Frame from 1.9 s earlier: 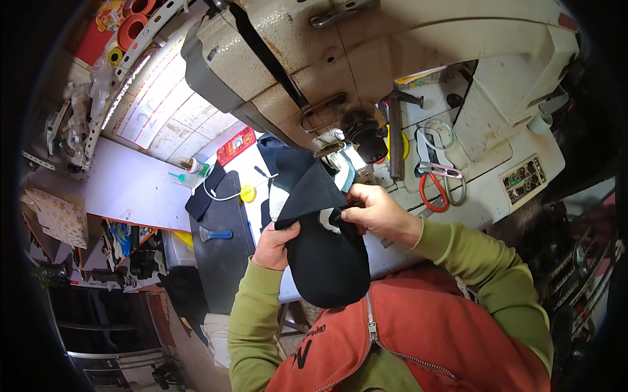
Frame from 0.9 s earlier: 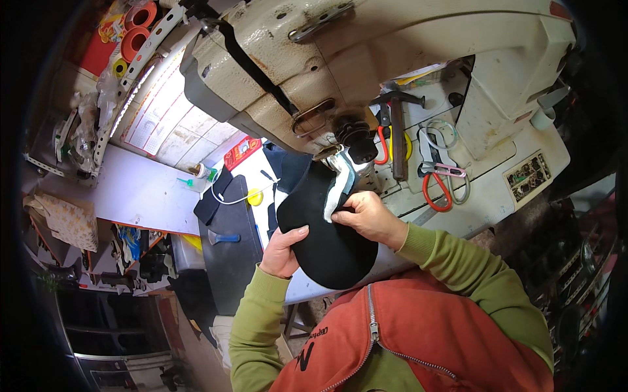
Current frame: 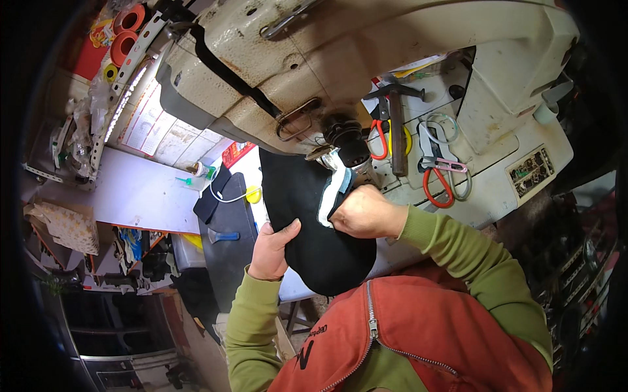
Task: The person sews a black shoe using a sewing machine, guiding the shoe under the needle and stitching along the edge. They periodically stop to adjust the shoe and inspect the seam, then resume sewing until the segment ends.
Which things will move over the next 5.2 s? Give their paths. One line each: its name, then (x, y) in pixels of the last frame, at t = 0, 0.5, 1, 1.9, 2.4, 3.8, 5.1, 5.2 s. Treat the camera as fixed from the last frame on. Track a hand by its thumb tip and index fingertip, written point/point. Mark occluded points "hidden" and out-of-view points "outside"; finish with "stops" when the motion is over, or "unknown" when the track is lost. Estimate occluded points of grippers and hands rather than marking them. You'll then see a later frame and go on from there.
black shoe upper with white and blue lining: (319, 227) (320, 232) (341, 227) (328, 225) (331, 219) (326, 219) (329, 238) (329, 240)
left hand: (296, 222)/(301, 205) (305, 224)/(310, 206) (329, 204)/(330, 197) (327, 219)/(328, 197) (336, 219)/(333, 198) (328, 218)/(325, 191) (321, 222)/(326, 192) (320, 222)/(327, 192)
right hand: (337, 223)/(345, 221) (323, 219)/(323, 222) (333, 214)/(343, 227) (336, 219)/(344, 225) (361, 227)/(359, 223) (350, 231)/(349, 227) (334, 240)/(339, 236) (332, 240)/(336, 233)

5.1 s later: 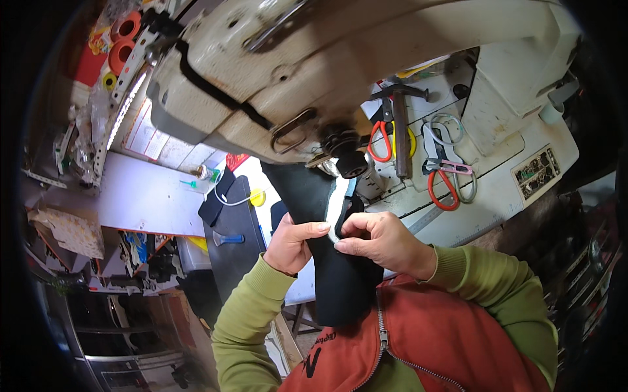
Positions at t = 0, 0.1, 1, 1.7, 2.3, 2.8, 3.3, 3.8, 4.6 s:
black shoe upper with white and blue lining: (332, 243) (332, 245) (337, 236) (344, 236) (347, 235) (342, 236) (340, 238) (337, 236) (332, 236)
left hand: (323, 227)/(328, 197) (323, 228)/(329, 197) (327, 227)/(331, 202) (327, 182)/(337, 176) (333, 181)/(332, 170) (335, 183)/(334, 170) (333, 185)/(333, 170) (334, 185)/(336, 168) (338, 184)/(336, 169)
right hand: (337, 246)/(342, 242) (335, 245)/(339, 238) (343, 188)/(350, 201) (343, 188)/(353, 199) (360, 182)/(364, 178) (356, 176)/(365, 172) (358, 174)/(365, 171) (361, 174)/(368, 159) (345, 211)/(336, 202)

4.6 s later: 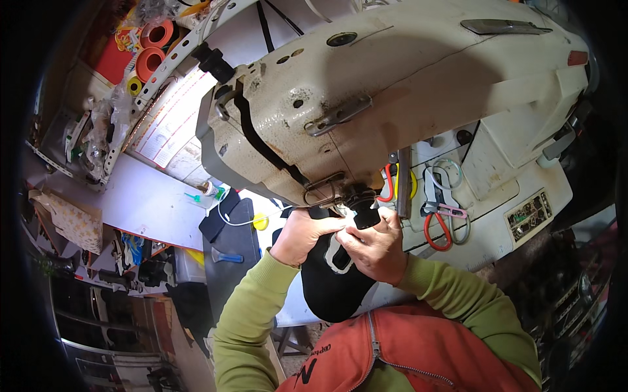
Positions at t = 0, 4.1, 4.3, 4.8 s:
left hand: (344, 222)/(343, 208) (331, 225)/(340, 218) stops
right hand: (347, 246)/(340, 237) (592, 136)/(607, 121) (557, 172)/(570, 154) (532, 169)/(540, 157)

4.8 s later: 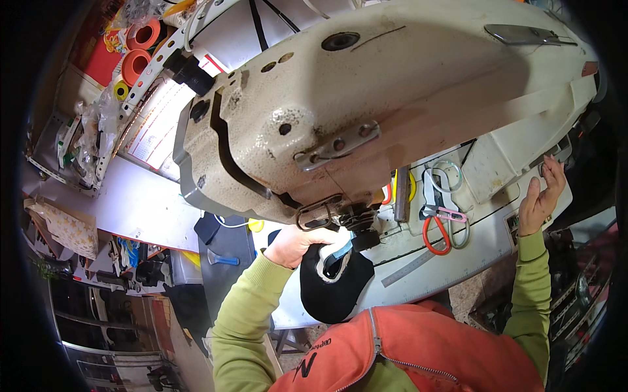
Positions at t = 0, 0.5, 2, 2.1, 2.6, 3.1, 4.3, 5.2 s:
left hand: (330, 234)/(339, 228) (333, 237)/(340, 228) (333, 225)/(336, 212) (331, 225)/(337, 212) (329, 226)/(339, 212) (330, 227)/(338, 210) (322, 218)/(330, 204) (322, 216)/(332, 213)
right hand: (536, 176)/(544, 164) (538, 175)/(551, 156) (348, 275)/(341, 245) (350, 272)/(341, 245) (352, 242)/(348, 246) (344, 240)/(343, 252) (336, 266)/(337, 242) (332, 266)/(332, 240)

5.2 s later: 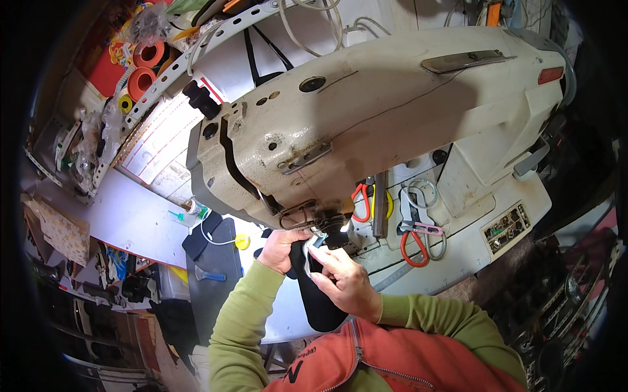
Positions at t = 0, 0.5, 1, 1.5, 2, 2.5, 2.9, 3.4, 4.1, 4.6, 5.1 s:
black shoe upper with white and blue lining: (318, 284) (317, 284) (323, 281) (332, 279) (330, 280) (341, 281) (338, 283) (340, 282) (342, 281) (344, 279) (346, 277)
left hand: (305, 231)/(314, 229) (305, 231)/(313, 225) (308, 235)/(315, 225) (307, 234)/(314, 225) (309, 234)/(314, 225) (313, 237)/(319, 227) (310, 237)/(319, 230) (312, 238)/(319, 232) (309, 236)/(317, 229) (312, 239)/(318, 231) (315, 241)/(324, 233)
right hand: (315, 276)/(313, 252) (316, 276)/(313, 251) (321, 273)/(315, 251) (373, 255)/(371, 229) (563, 49)/(557, 40) (427, 255)/(431, 220) (328, 282)/(319, 260) (333, 274)/(325, 260) (339, 266)/(329, 256) (341, 266)/(329, 256) (348, 265)/(333, 255)

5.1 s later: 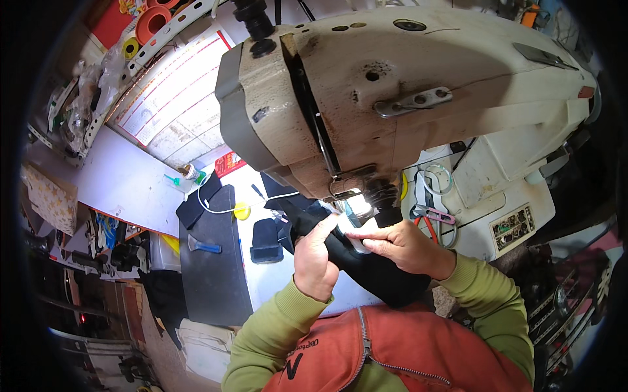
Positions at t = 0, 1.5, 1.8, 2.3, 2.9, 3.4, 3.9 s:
black shoe upper with white and blue lining: (361, 259) (365, 257) (366, 259) (377, 260) (372, 262) (367, 265) (366, 269)
right hand: (367, 246)/(350, 234) (392, 236)/(394, 236) (388, 239)/(371, 255) (403, 222)/(394, 216) (412, 217)/(411, 205) (365, 245)/(364, 246) (385, 236)/(378, 236)

